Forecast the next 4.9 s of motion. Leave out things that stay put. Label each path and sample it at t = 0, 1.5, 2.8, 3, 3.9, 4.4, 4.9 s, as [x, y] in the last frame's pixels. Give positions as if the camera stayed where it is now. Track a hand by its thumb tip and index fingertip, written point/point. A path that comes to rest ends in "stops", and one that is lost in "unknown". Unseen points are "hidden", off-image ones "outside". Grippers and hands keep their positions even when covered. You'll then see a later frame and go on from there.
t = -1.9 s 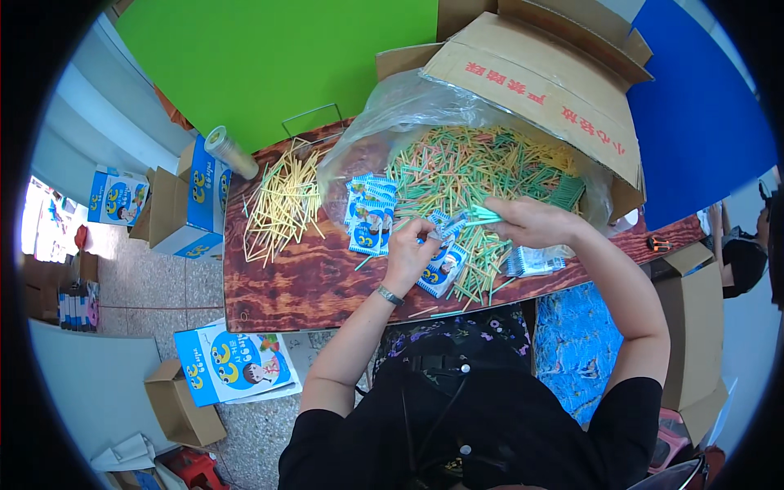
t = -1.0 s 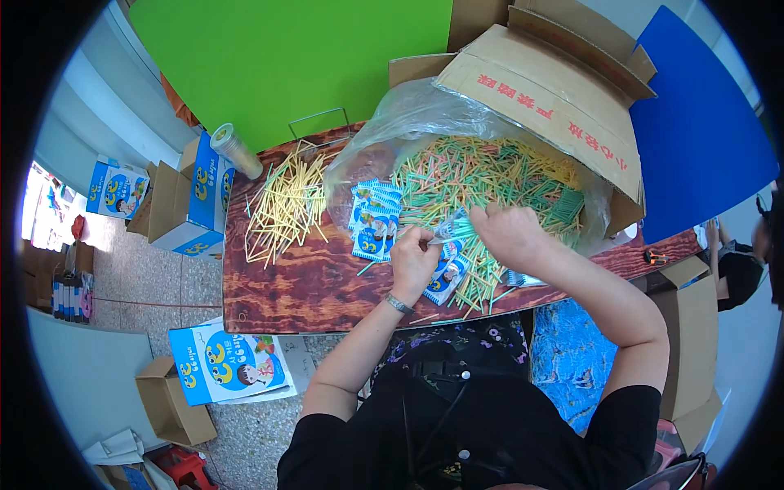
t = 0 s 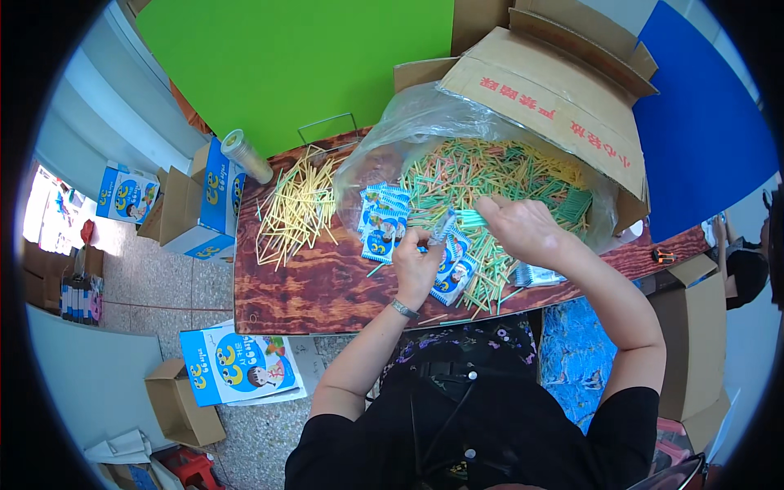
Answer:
blue candy packet: [441, 230] [446, 236] [378, 234] stops
blue candy packet: [454, 278] [454, 278] [446, 252] [445, 246] [448, 241] stops
bunch of green candy straws: [470, 219] [453, 228] hidden hidden hidden hidden hidden
left hand: [442, 237]/[431, 240] [451, 252]/[441, 227] [419, 243]/[413, 223] [427, 239]/[425, 235] [448, 252]/[435, 256] [451, 249]/[438, 251] [453, 247]/[442, 248]
right hand: [500, 225]/[493, 213] [469, 234]/[452, 214] [463, 240]/[460, 232] [463, 234]/[460, 227] [563, 212]/[557, 203] [574, 197]/[583, 186] [523, 212]/[520, 216]

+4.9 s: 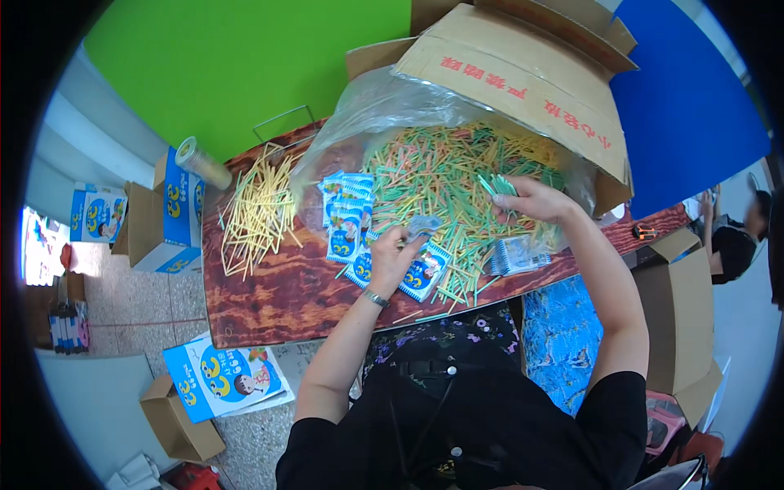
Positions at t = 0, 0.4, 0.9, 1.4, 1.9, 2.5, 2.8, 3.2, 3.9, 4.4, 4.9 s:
blue candy packet: [420, 230] [421, 225] [417, 227] [422, 231] [416, 220] [352, 242] [361, 228] [360, 225] stops
blue candy packet: [364, 268] [364, 268] [364, 268] [364, 268] [364, 268] [364, 268] [373, 258] [415, 242] [437, 243] [440, 241] [432, 233]
bunch of green candy straws: [497, 189] [456, 204] [442, 216] [436, 223] hidden hidden hidden hidden hidden hidden hidden
left hand: [423, 238]/[412, 240] [422, 236]/[408, 241] [422, 236]/[407, 239] [418, 237]/[410, 234] [414, 235]/[408, 223] [339, 251]/[338, 240] [356, 231]/[343, 223] [367, 234]/[355, 217] [437, 253]/[422, 253] [439, 254]/[425, 255] [430, 245]/[416, 244]
right hand: [496, 198]/[493, 202] [457, 218]/[464, 221] [453, 225]/[457, 219] [450, 225]/[458, 218] [433, 194]/[434, 189] [388, 249]/[382, 232] [396, 239]/[391, 230] [429, 225]/[427, 213] [527, 195]/[523, 181] [549, 174]/[555, 165] [499, 198]/[495, 203]

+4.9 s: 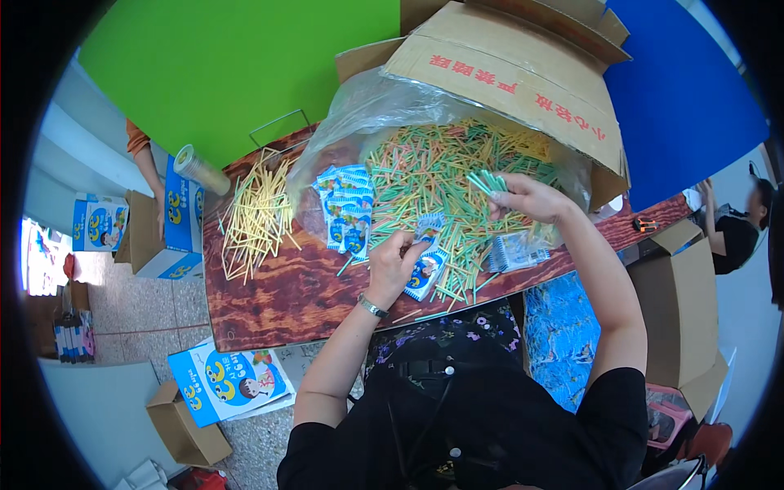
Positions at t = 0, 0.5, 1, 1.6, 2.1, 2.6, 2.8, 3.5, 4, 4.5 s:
blue candy packet: [426, 233] [422, 228] [416, 230] [362, 243] [349, 241] stops
blue candy packet: [424, 272] [424, 272] [424, 272] [424, 272] [421, 262] [431, 245] [437, 243] [443, 241] [422, 232] [416, 227]
bunch of green candy straws: [489, 185] [449, 206] [424, 219] hidden hidden hidden hidden hidden hidden hidden
bunch of green candy straws: hidden hidden hidden hidden hidden hidden hidden hidden [510, 172] [449, 207]
left hand: [426, 245]/[412, 244] [417, 244]/[407, 229] [415, 243]/[409, 227] [356, 250]/[355, 251] [335, 233]/[320, 228] [426, 250]/[423, 251] [430, 251]/[423, 254] [436, 254]/[429, 255] [423, 247]/[415, 244] [413, 239]/[399, 238]
right hand: [492, 195]/[489, 199] [466, 215]/[466, 207] [444, 217]/[434, 197] [421, 250]/[423, 230] [439, 240]/[438, 232] [437, 238]/[436, 226] [460, 231]/[452, 219] [547, 168]/[552, 157] [509, 179]/[503, 178] [460, 218]/[465, 211]

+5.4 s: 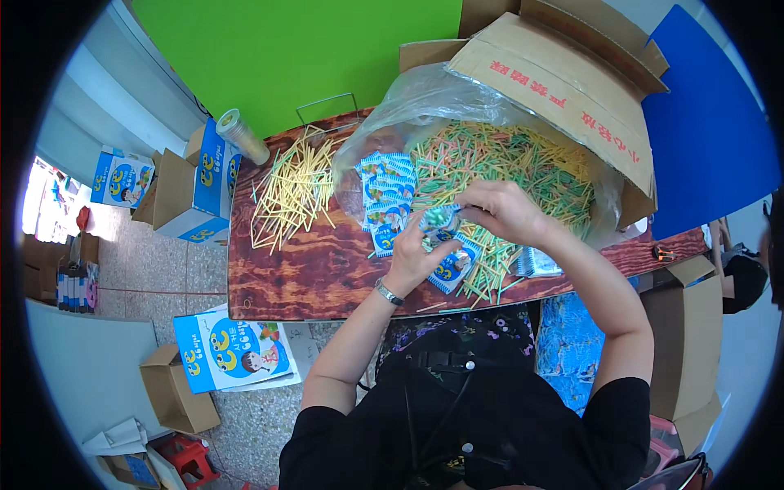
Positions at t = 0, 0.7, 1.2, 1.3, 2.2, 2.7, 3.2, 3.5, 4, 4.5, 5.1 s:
blue candy packet: [439, 225] [385, 230] stops
blue candy packet: [453, 265] [446, 262] [460, 239] [469, 243] [467, 238] [455, 230] [450, 231] [448, 234] [443, 217] [471, 194] [444, 221]
bunch of pastel candy straws: hidden hidden hidden hidden hidden [552, 176] [529, 202] [513, 219] [517, 201] [493, 224] [495, 211]
left hand: [450, 238]/[443, 221] [387, 242]/[371, 232] [451, 253]/[447, 253] [458, 254]/[453, 256] [463, 250]/[448, 251] [454, 244]/[443, 244] [452, 244]/[433, 254] [451, 245]/[431, 256] [454, 228]/[448, 231] [476, 195]/[488, 193] [451, 234]/[444, 226]
right hand: [466, 217]/[459, 204] [468, 242]/[467, 232] [468, 239]/[472, 233] [472, 242]/[475, 235] [571, 189]/[578, 181] [549, 184]/[546, 187] [531, 210]/[531, 204] [508, 232]/[516, 221] [515, 213]/[516, 214] [486, 224]/[481, 232] [493, 219]/[490, 231]

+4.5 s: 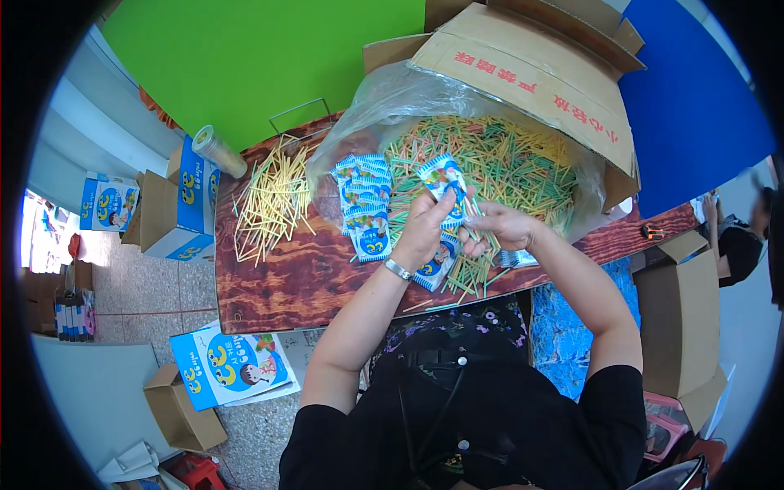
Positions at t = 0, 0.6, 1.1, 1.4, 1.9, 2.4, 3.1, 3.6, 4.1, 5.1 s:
blue candy packet: [446, 190] [422, 220] [434, 222] [429, 225] [430, 222] [432, 224] [450, 201] [389, 230] [368, 241] [369, 243]
blue candy packet: [435, 263] [435, 263] [435, 263] [435, 263] [435, 263] [435, 263] [435, 263] [435, 263] [429, 259] [446, 241]
bunch of pastel candy straws: [473, 218] [473, 206] [450, 212] hidden hidden hidden hidden hidden hidden hidden
left hand: [452, 190]/[465, 187] [431, 232]/[423, 225] [430, 234]/[420, 228] [430, 231]/[420, 228] [433, 228]/[423, 226] [437, 229]/[427, 222] [441, 214]/[432, 202] [385, 237]/[386, 228] [376, 248]/[357, 246] [449, 247]/[436, 250]
right hand: [466, 218]/[461, 228] [470, 214]/[469, 226] [475, 216]/[478, 205] [471, 207]/[475, 208] [463, 208]/[470, 208] [460, 210]/[464, 209] [462, 177]/[444, 162] [419, 220]/[417, 211] [442, 240]/[448, 223] [461, 243]/[460, 232]

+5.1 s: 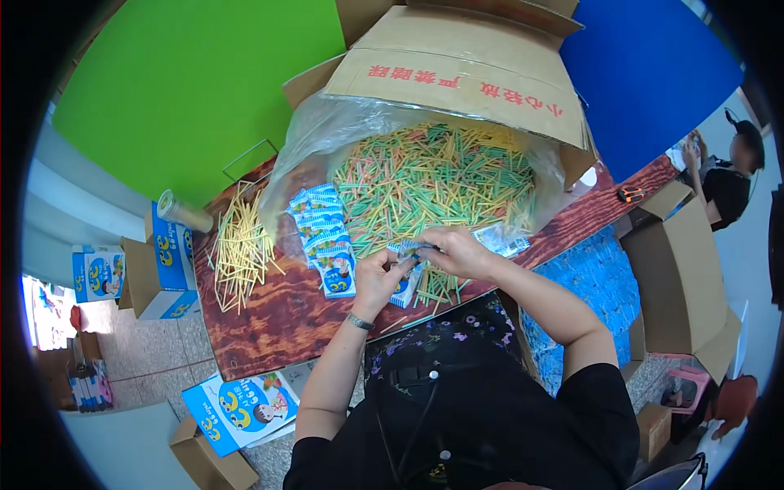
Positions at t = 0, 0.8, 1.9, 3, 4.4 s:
blue candy packet: [409, 255] [399, 243] [361, 225] [386, 241] [341, 277]
bunch of green candy straws: hidden hidden [428, 239] [395, 230] hidden
left hand: [411, 261]/[400, 266] [404, 257]/[385, 268] [381, 228]/[379, 224] [393, 254]/[380, 244] [358, 293]/[354, 283]
right hand: [421, 255]/[418, 245] [510, 158]/[515, 152] [422, 246]/[425, 255] [415, 229]/[416, 215] [374, 251]/[370, 236]

